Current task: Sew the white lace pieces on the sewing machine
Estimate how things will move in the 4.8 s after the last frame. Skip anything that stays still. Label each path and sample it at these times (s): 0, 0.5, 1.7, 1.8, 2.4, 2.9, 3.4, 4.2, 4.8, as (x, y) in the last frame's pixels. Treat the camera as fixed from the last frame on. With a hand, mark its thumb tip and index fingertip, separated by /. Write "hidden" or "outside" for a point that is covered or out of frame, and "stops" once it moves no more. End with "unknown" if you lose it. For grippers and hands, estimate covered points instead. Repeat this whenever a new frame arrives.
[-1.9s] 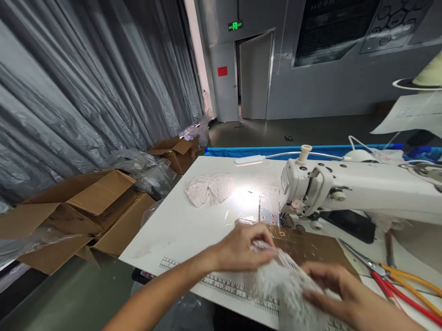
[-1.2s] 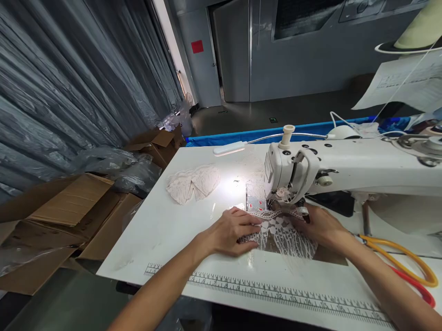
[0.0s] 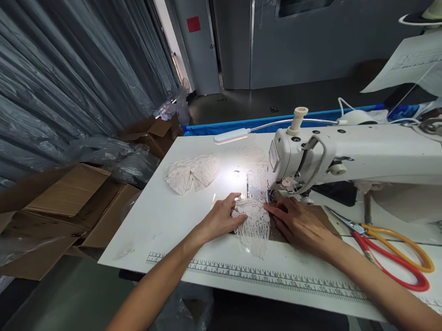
white lace piece: (252, 225) (253, 220) (253, 222) (256, 224) (259, 224) (262, 230) (263, 221) (264, 216) (267, 214)
left hand: (247, 217)/(243, 198) (251, 215)/(242, 196) (246, 206)/(243, 194) (253, 211)/(253, 202) (256, 236)/(258, 223) (265, 221)/(265, 210) (269, 214)/(267, 201) (268, 214)/(269, 201) (267, 214)/(270, 207)
right hand: (276, 218)/(264, 208) (281, 222)/(267, 210) (281, 233)/(266, 228) (281, 233)/(265, 227) (281, 233)/(264, 224) (281, 233)/(264, 224) (282, 227)/(268, 216) (280, 224)/(269, 214) (283, 223)/(269, 213)

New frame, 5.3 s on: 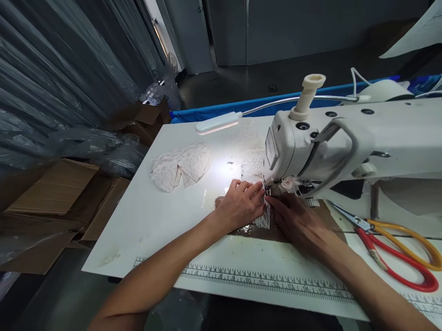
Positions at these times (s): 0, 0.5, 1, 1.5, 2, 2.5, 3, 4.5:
white lace piece: (262, 206) (255, 198) (258, 194) (261, 200) (259, 197) (257, 195) (258, 192) (253, 182)
left hand: (264, 204)/(263, 193) (250, 189)/(250, 180) (263, 217)/(257, 217) (262, 210)/(262, 208) (264, 218)/(263, 219) (263, 219)/(261, 221) (263, 223)/(266, 223) (263, 223)/(266, 205)
right hand: (280, 213)/(265, 202) (287, 211)/(277, 196) (283, 217)/(277, 206) (277, 216)/(269, 207) (283, 229)/(266, 221) (279, 217)/(266, 203) stops

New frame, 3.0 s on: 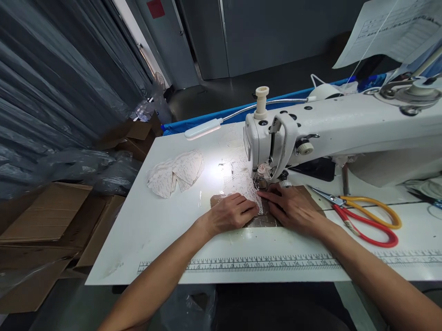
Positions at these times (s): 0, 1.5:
white lace piece: (247, 187) (242, 178)
left hand: (254, 212)/(257, 213) (254, 213)/(256, 197)

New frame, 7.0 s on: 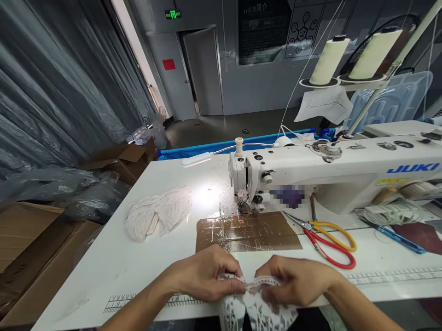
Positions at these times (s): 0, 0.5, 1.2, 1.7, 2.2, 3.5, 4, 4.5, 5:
white lace piece: (254, 303) (235, 237) (243, 235) (240, 235) (230, 240) (226, 240) stops
left hand: (249, 293)/(242, 297) (220, 224)/(217, 221) (234, 247)/(237, 230) (224, 228)/(227, 219) (220, 215)/(227, 226) (226, 235)/(218, 217) (225, 237)/(218, 217) (221, 229)/(216, 217) (218, 229)/(215, 217)
right hand: (264, 303)/(271, 306) (249, 217)/(250, 220) (252, 216)/(253, 218) (252, 220)/(249, 217) (234, 232)/(235, 223) (247, 237)/(237, 231) (249, 238)/(236, 233) (250, 246)/(235, 242) (251, 246)/(235, 241)

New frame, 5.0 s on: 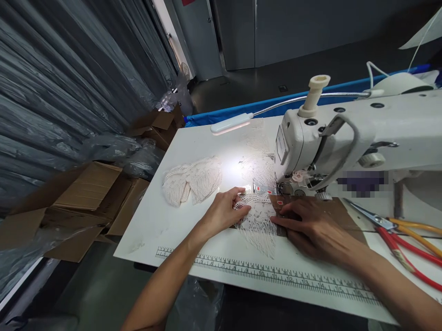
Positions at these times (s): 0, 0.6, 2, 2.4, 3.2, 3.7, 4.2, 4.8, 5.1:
white lace piece: (257, 219) (258, 219) (267, 224) (272, 213) (273, 209) (274, 211) (275, 208) (275, 202) (272, 198)
left hand: (251, 207)/(247, 193) (252, 207)/(248, 193) (267, 219)/(268, 204) (278, 207)/(276, 194) (275, 208)/(278, 195) (276, 207)/(278, 199) (277, 213)/(279, 201) (279, 201)/(275, 188) (268, 199)/(271, 191)
right hand: (290, 230)/(270, 222) (291, 231)/(271, 222) (288, 229)/(271, 223) (292, 217)/(277, 206) (292, 218)/(278, 208) (293, 218)/(278, 207) (294, 214)/(279, 203) (292, 211)/(281, 199) (308, 212)/(293, 199)

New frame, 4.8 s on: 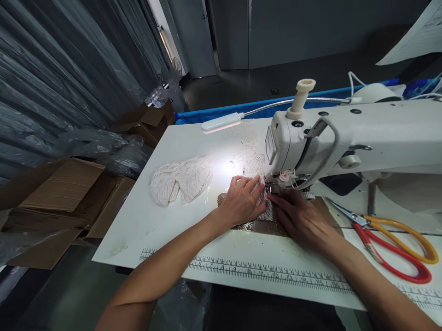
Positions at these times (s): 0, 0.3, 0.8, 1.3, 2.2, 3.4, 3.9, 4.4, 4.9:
white lace piece: (263, 201) (260, 198) (259, 190) (259, 190) (258, 191) (254, 183) (254, 182) (254, 179) (253, 175)
left hand: (267, 201)/(264, 187) (256, 198)/(259, 191) (265, 213)/(262, 213) (265, 209)/(264, 210) (264, 214)/(264, 214) (260, 222)/(265, 210) (263, 221)/(266, 202) (265, 219)/(265, 197) (268, 219)/(266, 190)
right hand: (279, 210)/(269, 199) (294, 211)/(280, 198) (283, 217)/(276, 206) (282, 208)/(276, 206) (283, 206)/(269, 195) (280, 207)/(268, 195) (283, 209)/(268, 200) (283, 207)/(270, 196) (290, 192)/(285, 188)

